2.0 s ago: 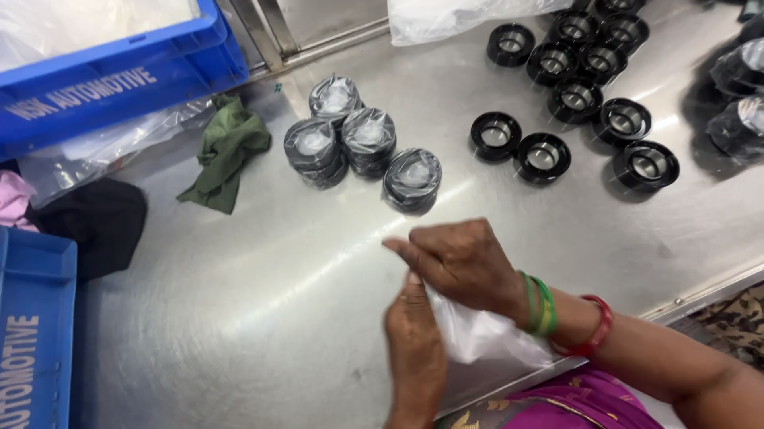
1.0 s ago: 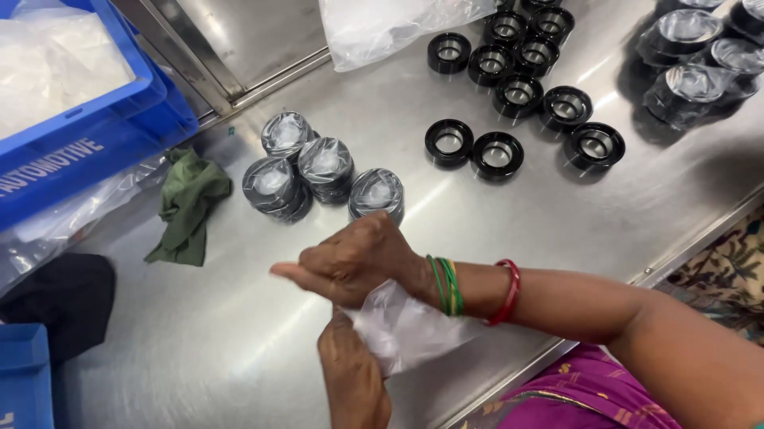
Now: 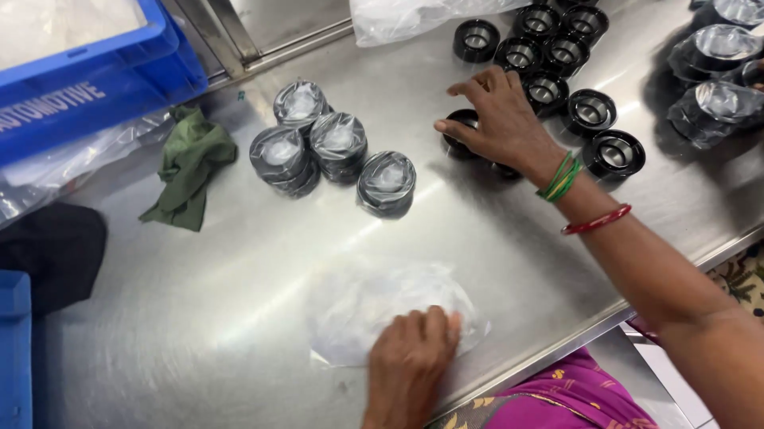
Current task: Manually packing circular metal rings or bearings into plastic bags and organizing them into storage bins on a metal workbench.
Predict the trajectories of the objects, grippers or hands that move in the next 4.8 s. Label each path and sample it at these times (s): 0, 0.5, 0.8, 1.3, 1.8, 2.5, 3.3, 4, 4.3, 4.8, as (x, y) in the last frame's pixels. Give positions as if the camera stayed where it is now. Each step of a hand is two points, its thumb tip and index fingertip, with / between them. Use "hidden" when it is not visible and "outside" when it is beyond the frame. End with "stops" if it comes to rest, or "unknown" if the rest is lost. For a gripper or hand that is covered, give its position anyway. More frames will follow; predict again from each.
pile of clear plastic bags: (394, 310) (440, 308) stops
black metal ring: (463, 131) (458, 185) (497, 219) (509, 276) (487, 295) (443, 286) (424, 160) (408, 162) stops
black metal ring: (507, 163) (507, 163) (507, 163) (507, 163) (507, 163) (507, 163) (507, 163) (542, 214) (506, 328) (397, 316)
left hand: (457, 321)/(432, 333) (482, 336)/(448, 322) (452, 312)/(445, 316) (468, 310)/(456, 316) (463, 296)/(455, 312) (448, 315)/(436, 293) (513, 310)/(481, 272) (483, 326)/(470, 332) (456, 310)/(454, 320) (460, 291)/(450, 310)
right hand: (437, 126)/(455, 94) (438, 220)/(444, 156) (476, 258)/(475, 195) (532, 285)/(491, 256) (464, 277)/(488, 266) (472, 288)/(465, 281) (415, 150)/(428, 160) (515, 243)/(513, 197) (514, 346)/(474, 289) (473, 275)/(474, 249)

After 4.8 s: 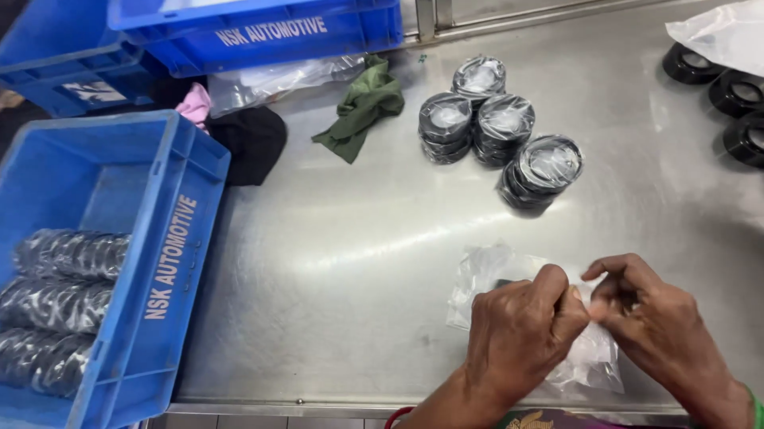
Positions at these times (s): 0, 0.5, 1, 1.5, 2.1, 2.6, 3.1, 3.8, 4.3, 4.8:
black metal ring: (507, 287) (575, 300) (670, 191) (602, 138) hidden hidden hidden hidden hidden hidden
stack of bagged rings: (534, 182) (534, 182) (534, 182) (576, 177) (597, 193) (575, 184) (600, 214) (183, 147) (140, 205) (171, 207)
stack of bagged rings: (503, 129) (503, 129) (503, 129) (530, 137) (507, 175) (498, 187) (567, 212) (126, 155) (103, 202) (112, 211)
left hand: (580, 295)/(559, 308) (556, 317)/(547, 295) (653, 224)/(620, 192) (553, 147)/(588, 108) (517, 183)/(535, 158) (533, 198)/(512, 160) (565, 255)/(571, 170) (124, 201)/(108, 105) (114, 234)/(112, 168) (144, 189)/(166, 185)
right hand: (583, 300)/(595, 278) (596, 320)/(588, 311) (623, 222)/(632, 196) (580, 228)/(549, 167) (554, 196)/(529, 189) (578, 214)/(568, 154) (585, 257)/(586, 170) (166, 191)/(130, 96) (129, 234)/(131, 171) (119, 223)/(154, 193)

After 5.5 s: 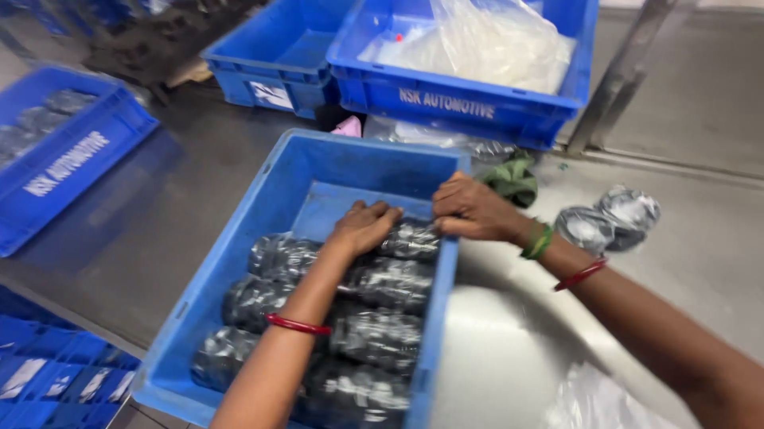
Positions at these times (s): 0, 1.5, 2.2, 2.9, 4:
stack of bagged rings: (370, 238) (455, 255) stops
stack of bagged rings: (583, 231) (608, 248) (709, 311) (392, 216) (345, 233)
stack of bagged rings: (628, 216) (690, 284) (735, 325) (416, 227) (419, 246)
light blue plastic bin: (316, 286) (524, 247) stops
left hand: (397, 210)/(390, 209) (621, 272)/(616, 231) (675, 348)/(699, 290) (374, 243)/(404, 186) (358, 180)/(352, 197)
right hand: (437, 228)/(452, 225) (680, 298)/(672, 259) (713, 356)/(737, 287) (406, 262)/(419, 192) outside

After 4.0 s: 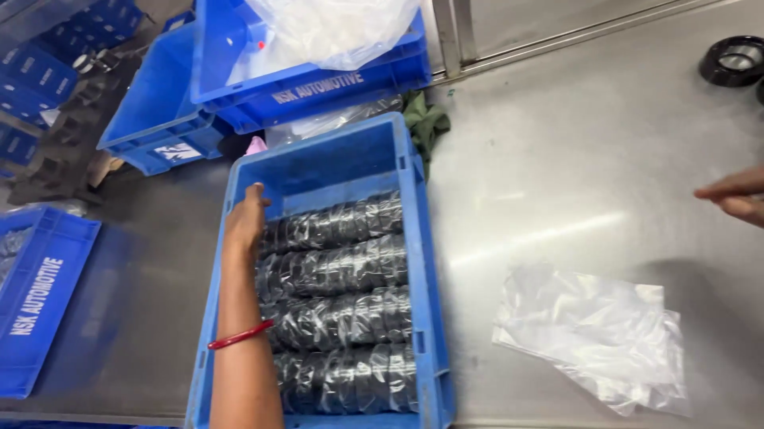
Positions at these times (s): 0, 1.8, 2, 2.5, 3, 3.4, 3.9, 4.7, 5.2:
black metal ring: hidden hidden outside outside (731, 237) (661, 292) (622, 271) (634, 269) (644, 232)
black metal ring: outside outside outside (714, 156) stops
black metal ring: hidden outside outside (744, 75) stops
right hand: (722, 197)/(703, 194) outside outside (747, 204)/outside (676, 268)/(692, 210) (640, 321)/(637, 263) (631, 310)/(634, 255) (648, 320)/(634, 273) (616, 218)/(639, 204)

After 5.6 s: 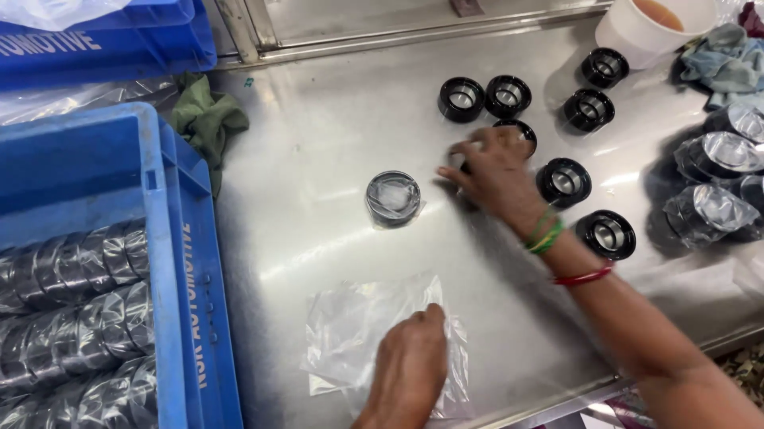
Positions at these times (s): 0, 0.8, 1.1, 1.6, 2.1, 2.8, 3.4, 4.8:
black metal ring: (475, 170) (452, 321) (443, 309) (430, 291) (452, 274) (391, 194) stops
black metal ring: (461, 99) (461, 99) (461, 99) (461, 99) (461, 99) (449, 96) (472, 318) (438, 299)
left hand: (437, 333)/(435, 328) (419, 303)/(416, 317) (438, 306)/(430, 313) (420, 324)/(405, 285) (471, 319)/(439, 279) (421, 344)/(411, 350) (436, 333)/(421, 342) (452, 313)/(423, 291)
right hand: (437, 181)/(448, 162) (454, 340)/(452, 287) (438, 290)/(452, 271) (454, 305)/(450, 297) (446, 292)/(452, 254) (425, 120)/(442, 76) (482, 313)/(452, 269) (440, 323)/(436, 293)

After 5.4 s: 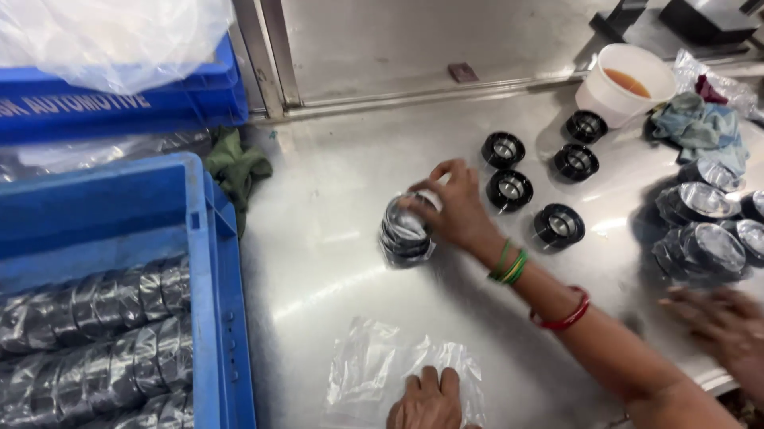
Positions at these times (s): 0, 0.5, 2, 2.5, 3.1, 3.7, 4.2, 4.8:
black metal ring: (510, 189) (486, 253) (439, 329) (455, 318) (456, 241) (468, 222) stops
black metal ring: (559, 225) (559, 225) (559, 225) (559, 225) (559, 225) (509, 286) (485, 327) (490, 305)
clear plastic bag: hidden hidden hidden hidden (386, 387) (409, 357) (375, 388) (411, 355)
left hand: (469, 422)/(442, 388) (443, 370)/(437, 370) (477, 361)/(472, 365) (449, 340)/(433, 333) (460, 388)/(443, 369) (433, 428)/(440, 413) (425, 375)/(423, 377) (358, 348)/(363, 350)
right hand: (407, 207)/(419, 188) (457, 281)/(456, 239) (459, 367)/(450, 339) (482, 354)/(460, 332) (451, 218)/(464, 214) (480, 320)/(484, 269) (471, 357)/(467, 311) (487, 324)/(452, 299)

